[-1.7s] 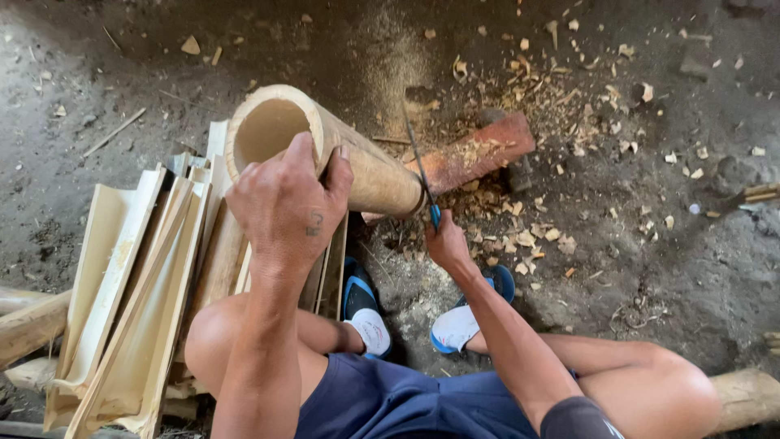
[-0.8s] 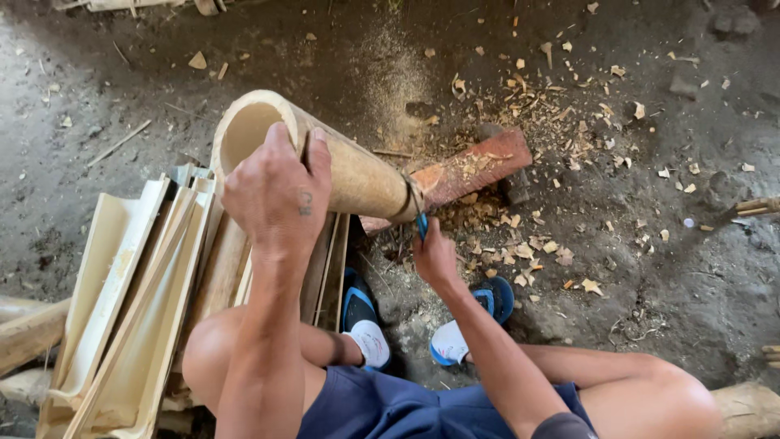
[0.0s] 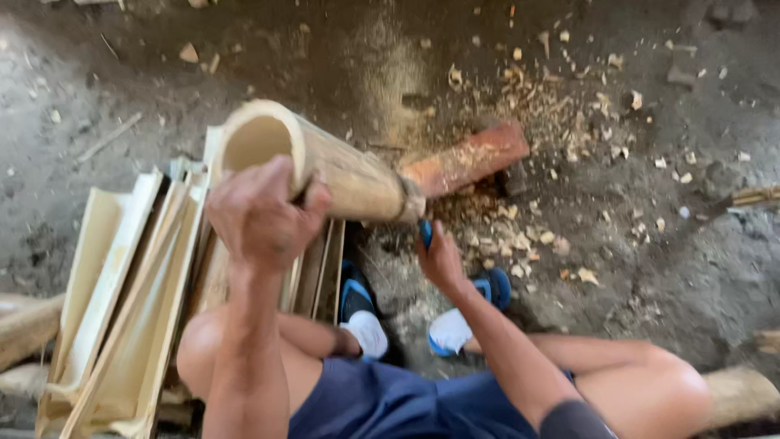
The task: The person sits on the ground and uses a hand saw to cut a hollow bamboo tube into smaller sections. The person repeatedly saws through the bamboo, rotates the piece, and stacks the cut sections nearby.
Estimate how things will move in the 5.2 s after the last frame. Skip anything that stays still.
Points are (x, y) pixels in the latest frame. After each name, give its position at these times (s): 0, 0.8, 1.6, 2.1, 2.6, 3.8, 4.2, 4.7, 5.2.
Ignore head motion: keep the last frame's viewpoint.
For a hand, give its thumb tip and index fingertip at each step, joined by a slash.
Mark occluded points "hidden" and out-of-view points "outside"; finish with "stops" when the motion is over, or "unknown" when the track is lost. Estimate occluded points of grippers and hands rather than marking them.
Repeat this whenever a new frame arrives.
blue-handled machete: (419, 210) (422, 182) (421, 177) (410, 171) (416, 169) (427, 186) (414, 179) (407, 185) (422, 186)
hollow bamboo tube: (327, 168) (316, 165) (317, 166) (310, 157) (312, 160) (319, 181) (310, 180) (316, 173) (319, 160)
left hand: (324, 173)/(285, 192) (313, 185)/(266, 176) (305, 153)/(272, 171) (293, 138)/(263, 165) (291, 156)/(258, 179) (303, 191)/(264, 213) (283, 162)/(258, 176) (300, 150)/(271, 178) (304, 124)/(268, 148)
right hand: (418, 237)/(428, 234) (428, 227)/(439, 216) (428, 219)/(440, 214) (411, 214)/(427, 201) (424, 219)/(434, 215) (436, 232)/(442, 227) (423, 230)/(432, 216) (417, 221)/(423, 211) (428, 228)/(436, 223)

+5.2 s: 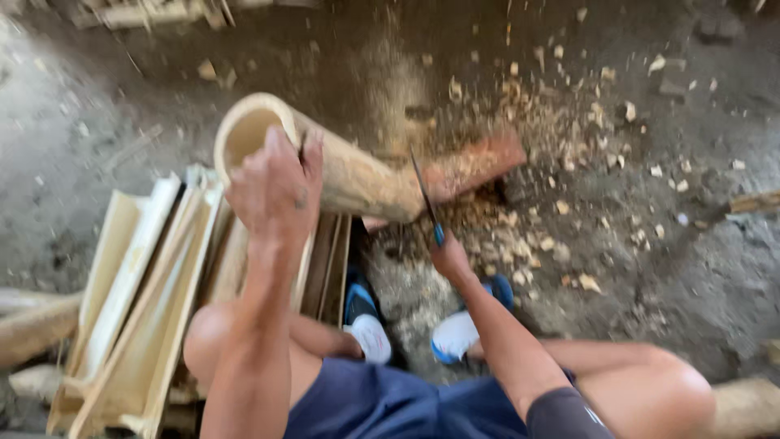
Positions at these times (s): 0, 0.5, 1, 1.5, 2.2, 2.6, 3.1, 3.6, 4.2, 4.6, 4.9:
blue-handled machete: (428, 202) (428, 215) (407, 200) (413, 206) (421, 197) (411, 200) (398, 189) (396, 200) (428, 214) (386, 192) (411, 193)
hollow bamboo tube: (329, 168) (324, 181) (325, 188) (318, 170) (322, 179) (322, 182) (327, 170) (324, 170) (324, 182) (321, 186) (318, 179)
left hand: (317, 136)/(285, 157) (301, 149)/(275, 172) (322, 188)/(287, 191) (310, 167)/(279, 173) (315, 174)/(286, 178) (304, 173)/(285, 180) (333, 158)/(305, 175) (308, 148)/(284, 169) (303, 163)/(278, 182) (317, 188)/(289, 201) (320, 180)/(294, 192)
right hand: (434, 242)/(442, 238) (428, 246)/(438, 244) (413, 236)/(420, 220) (419, 230)/(428, 226) (428, 240)/(437, 237) (415, 239)/(423, 222) (420, 235)/(428, 227) (409, 232)/(419, 227) (433, 259)/(441, 254) (405, 237)/(412, 219) (421, 232)/(429, 225)

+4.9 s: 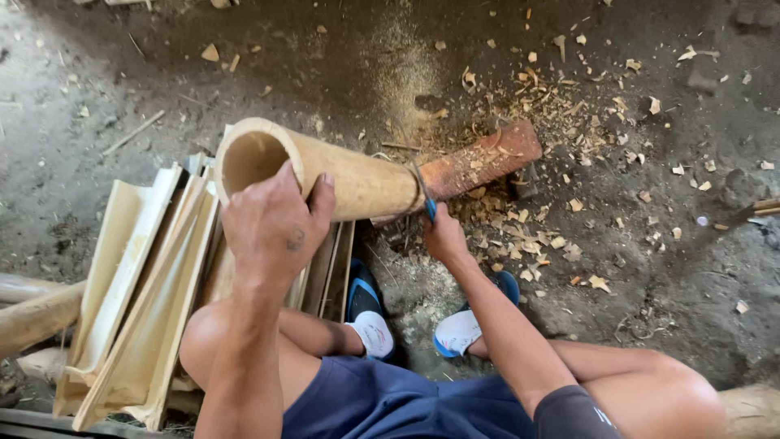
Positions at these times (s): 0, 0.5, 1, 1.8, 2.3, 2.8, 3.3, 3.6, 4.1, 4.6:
blue-handled machete: (420, 183) (408, 184) (442, 187) (417, 196) (430, 185) (422, 191) (431, 192) (413, 203) (433, 191) (426, 182)
hollow bamboo tube: (324, 174) (324, 168) (323, 173) (329, 162) (330, 159) (329, 162) (327, 181) (331, 175) (328, 184) (337, 178)
left hand: (327, 177)/(298, 188) (314, 161)/(285, 174) (324, 200)/(293, 212) (334, 163)/(303, 164) (326, 154)/(299, 161) (326, 153)/(297, 160) (315, 188)/(293, 187) (331, 184)/(305, 176) (323, 196)/(290, 196) (338, 197)/(306, 195)
right hand: (429, 225)/(438, 218) (415, 221)/(424, 217) (448, 231)/(456, 225) (419, 223)/(429, 222) (436, 223)/(446, 220) (425, 224)/(437, 221) (436, 238)/(448, 228) (419, 223)/(424, 220) (441, 233)/(449, 231) (436, 222)/(445, 218)

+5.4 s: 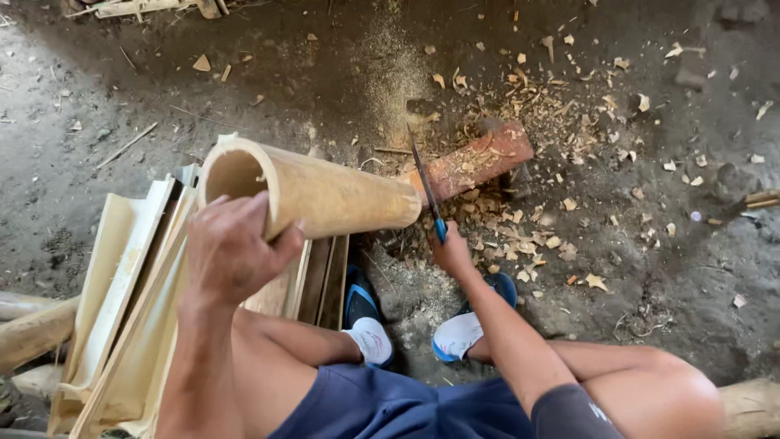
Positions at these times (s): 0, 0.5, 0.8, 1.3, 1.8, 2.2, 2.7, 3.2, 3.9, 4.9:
blue-handled machete: (427, 189) (407, 123) (398, 143) (411, 142) (394, 131) (414, 166) (419, 173) (446, 151) (514, 148) (468, 135)
hollow bamboo tube: (312, 193) (316, 159) (317, 155) (315, 160) (327, 149) (324, 153) (319, 162) (382, 162) (447, 201) (470, 190)
left hand: (300, 220)/(271, 226) (323, 166)/(288, 173) (330, 158)/(297, 166) (314, 155)/(283, 157) (342, 143)/(315, 151) (341, 151)/(312, 161) (322, 181)/(293, 182) (378, 208)/(371, 184) (464, 234)/(425, 209) (467, 237)/(425, 149)
right hand: (434, 236)/(445, 232) (423, 205)/(434, 193) (416, 201)/(424, 202) (428, 208)/(440, 203) (416, 202)/(430, 190) (423, 213)/(434, 213) (434, 214)/(442, 210) (459, 242)/(467, 227) (507, 310)/(524, 276) (488, 266)/(502, 250)

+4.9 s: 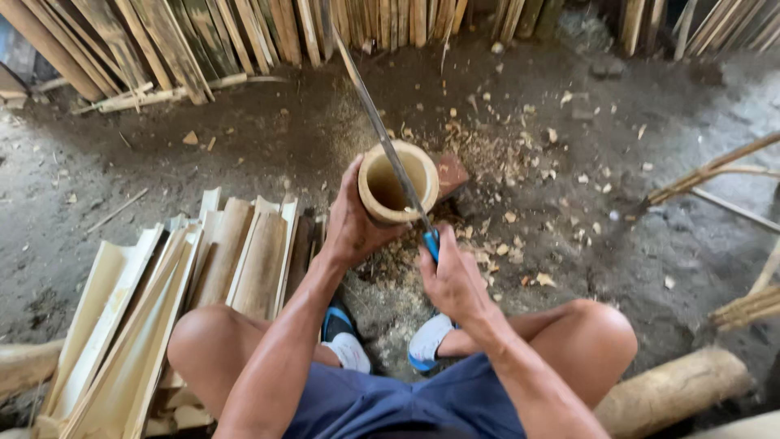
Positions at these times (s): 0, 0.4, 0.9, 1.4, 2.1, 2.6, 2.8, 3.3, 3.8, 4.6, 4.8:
blue-handled machete: (388, 146) (402, 136) (389, 115) (377, 141) (384, 133) (373, 129) (352, 159) (344, 172) (347, 166) (385, 202) (384, 201)
hollow bamboo tube: (397, 187) (406, 183) (402, 162) (370, 181) (386, 170) (370, 172) (362, 193) (364, 209) (365, 199) (384, 197) (381, 192)
left hand: (405, 228)/(357, 157) (416, 228)/(363, 152) (420, 199)/(363, 137) (349, 91)/(328, 114) (334, 94)/(336, 97) (391, 208)/(326, 144) (379, 233)/(318, 173) (380, 244)/(317, 190) (359, 237)/(316, 177) (367, 107)/(365, 119) (350, 114)/(328, 148)
right hand: (421, 244)/(430, 231) (417, 243)/(433, 258) (445, 207)/(453, 214) (419, 194)/(433, 199) (456, 140)/(470, 148) (407, 229)/(413, 194) (394, 265)/(405, 222) (401, 278)/(412, 249) (402, 265)/(413, 247) (450, 262)/(447, 235) (457, 243)/(458, 215)

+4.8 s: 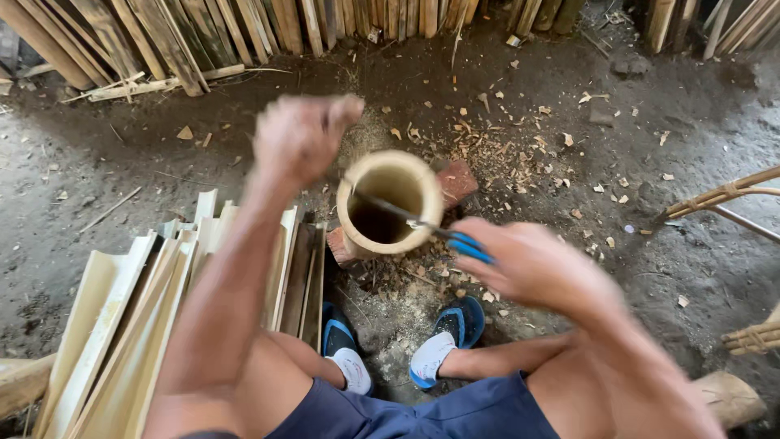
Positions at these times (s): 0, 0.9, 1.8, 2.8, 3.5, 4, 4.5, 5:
blue-handled machete: (390, 210) (414, 198) (396, 186) (396, 186) (396, 186) (442, 234) (442, 164) (381, 159)
hollow bamboo tube: (388, 207) (366, 125) (451, 183) (459, 224) (366, 180) (345, 170) (360, 201) (375, 216)
split bamboo half: hidden hidden hidden (520, 208) (494, 238) stops
left hand: (358, 125)/(334, 157) (317, 59)/(308, 80) (473, 213)/(477, 201) (541, 273)/(533, 269) (405, 187)/(384, 188) (352, 193)/(352, 158) (383, 213)/(326, 166) (396, 235)/(351, 209)
right hand: (467, 266)/(468, 235) (419, 208)/(429, 210) (545, 187)/(523, 163) (543, 215)/(551, 208) (504, 236)/(501, 237) (410, 273)/(422, 267) (431, 262)/(440, 253) (410, 270)/(422, 236)

